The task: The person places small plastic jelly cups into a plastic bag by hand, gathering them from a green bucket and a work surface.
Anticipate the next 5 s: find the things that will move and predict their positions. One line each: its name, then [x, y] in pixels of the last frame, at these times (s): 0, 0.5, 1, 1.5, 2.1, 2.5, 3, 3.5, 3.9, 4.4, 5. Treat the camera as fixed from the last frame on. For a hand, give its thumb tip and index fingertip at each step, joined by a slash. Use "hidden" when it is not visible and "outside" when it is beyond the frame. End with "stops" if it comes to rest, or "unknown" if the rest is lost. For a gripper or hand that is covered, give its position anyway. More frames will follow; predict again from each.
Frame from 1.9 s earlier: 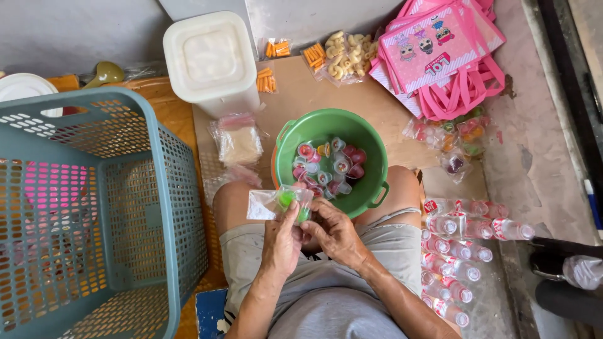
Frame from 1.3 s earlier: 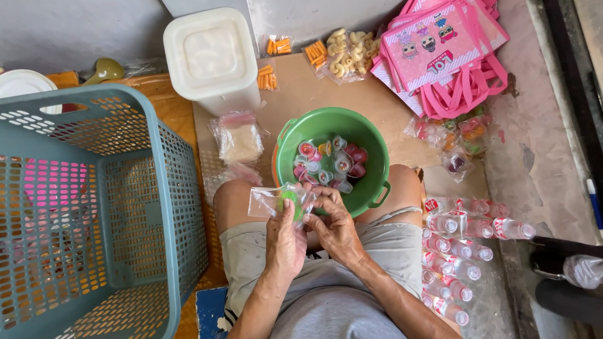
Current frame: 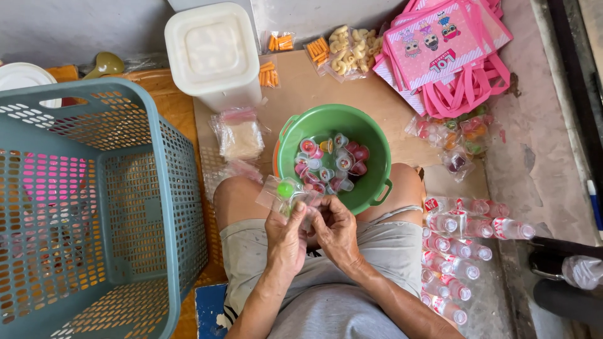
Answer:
clear zip bag with green jelly cups: [290, 200] [292, 207] [292, 207] [289, 204] [291, 201] [285, 203] [280, 199] [278, 198] [279, 197] [277, 199] [282, 201]
purple jelly cup: hidden hidden hidden hidden hidden hidden hidden hidden hidden [342, 176] [296, 202]
left hand: [297, 199]/[293, 186] [283, 200]/[280, 186] [287, 202]/[277, 185] [281, 198]/[279, 187] [295, 209]/[280, 187] [278, 209]/[274, 199] [278, 205]/[265, 190] [281, 203]/[265, 187] [284, 203]/[266, 188] [282, 204]/[265, 189] [291, 206]/[272, 190]
right hand: [307, 210]/[309, 208] [313, 222]/[299, 204] [304, 219]/[301, 239] [306, 219]/[295, 204] [303, 214]/[297, 225] [322, 197]/[309, 188] [357, 176]/[353, 181] [353, 167]/[352, 171] [350, 180]/[352, 176] [351, 175]/[341, 171] [304, 207]/[299, 195]

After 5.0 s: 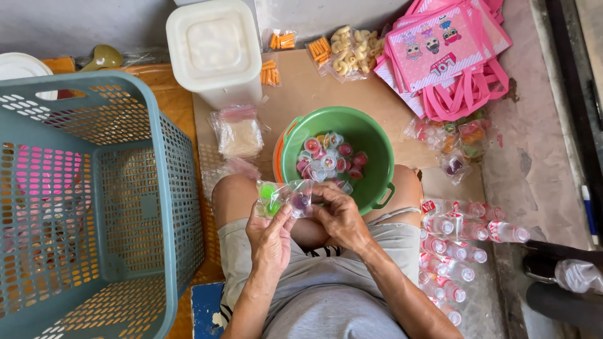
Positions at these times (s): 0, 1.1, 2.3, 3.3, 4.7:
clear zip bag with green jelly cups: [285, 200] [268, 198] [294, 203] [310, 207] [330, 221]
purple jelly cup: [299, 201] [270, 196] [297, 198] [309, 203] [321, 223]
orange jelly cup: [322, 140] hidden [317, 211] [329, 215] [354, 218]
left hand: [293, 204]/[274, 188] [273, 200]/[255, 189] [300, 204]/[284, 193] [304, 217]/[300, 201] [314, 203]/[319, 212]
right hand: [306, 206]/[302, 193] [326, 137]/[331, 139] [314, 218]/[315, 214] [334, 202]/[336, 201] [343, 213]/[354, 194]

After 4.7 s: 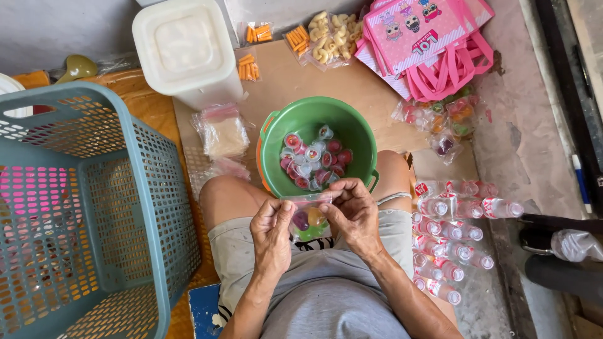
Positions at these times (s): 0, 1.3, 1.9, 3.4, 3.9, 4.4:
left hand: [291, 199]/[298, 209] [299, 203]/[305, 204] [303, 205]/[307, 201] [301, 206]/[305, 204] [303, 207]/[306, 204] [312, 212]/[292, 191]
right hand: [321, 207]/[331, 187] [310, 207]/[323, 190] [323, 203]/[333, 194] [320, 203]/[331, 194] [312, 203]/[325, 197] [316, 203]/[323, 194]

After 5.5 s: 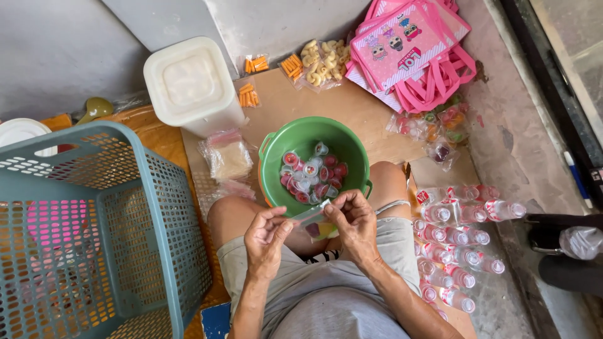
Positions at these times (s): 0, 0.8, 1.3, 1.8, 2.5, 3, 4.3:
clear zip bag with green jelly cups: [315, 222] [331, 237] [363, 232] [449, 135] [422, 123] stops
purple jelly cup: [313, 229] [331, 239] [365, 234] hidden hidden hidden hidden
orange jelly cup: [325, 227] [345, 237] [377, 228] hidden hidden hidden hidden
left hand: [289, 224]/[286, 210] [328, 222]/[330, 219] [357, 213]/[364, 209] [204, 200]/[208, 193] [214, 206]/[212, 202] [207, 211]/[199, 208] [293, 239]/[281, 220]
right hand: [328, 206]/[335, 206] [348, 213]/[364, 207] [389, 236]/[377, 205] [452, 176]/[454, 173] [398, 196]/[406, 191] [397, 197]/[404, 194] [292, 220]/[299, 226]

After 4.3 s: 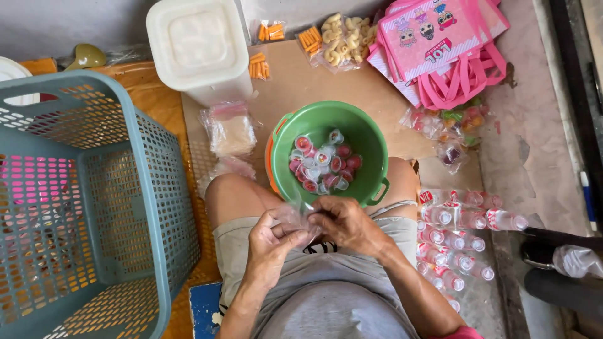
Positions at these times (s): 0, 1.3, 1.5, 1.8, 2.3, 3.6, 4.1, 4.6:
clear zip bag: [297, 221] [261, 202] [258, 201] [269, 198] [268, 195] [265, 207] [273, 205] [276, 205]
pink jelly cup: hidden hidden [312, 183] [309, 195] [309, 190] [283, 198] stops
left hand: [306, 235]/[293, 212] [266, 198]/[258, 202] [265, 195]/[256, 199] [273, 195]/[266, 200] [276, 194]/[269, 198] [301, 207]/[287, 184] [284, 209]/[273, 197] [287, 207]/[275, 194]
right hand: [309, 216]/[315, 224] [315, 178]/[318, 177] [319, 183]/[322, 182] [318, 197]/[319, 201] [319, 190]/[323, 185] [295, 202]/[294, 196] [300, 204]/[295, 203] [326, 210]/[322, 188]

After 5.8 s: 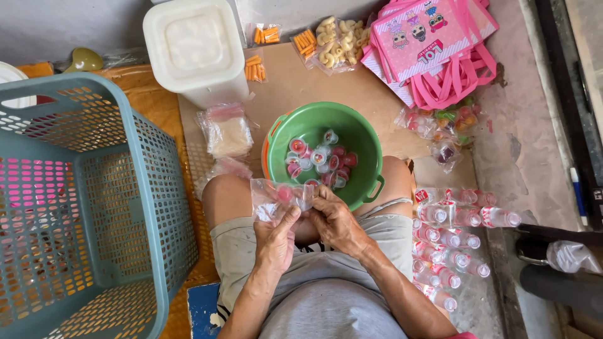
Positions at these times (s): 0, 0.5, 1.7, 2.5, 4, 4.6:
clear zip bag: [282, 200] [282, 203] [285, 207] [291, 204] [294, 203] [284, 204]
pink jelly cup: [284, 193] [282, 198] [278, 202] [279, 200] [279, 204] [268, 204]
clear whitish jelly cup: [303, 198] [304, 201] [300, 212] [300, 209] [293, 208] [287, 209]
left hand: [301, 206]/[290, 191] [297, 203]/[284, 186] [284, 210]/[278, 194] [285, 208]/[279, 193] [292, 210]/[280, 195] [282, 207]/[276, 205]
right hand: [304, 210]/[304, 215] [305, 213]/[300, 219] [305, 210]/[297, 213] [312, 215]/[302, 213] [298, 211]/[301, 206] [294, 211]/[290, 205]

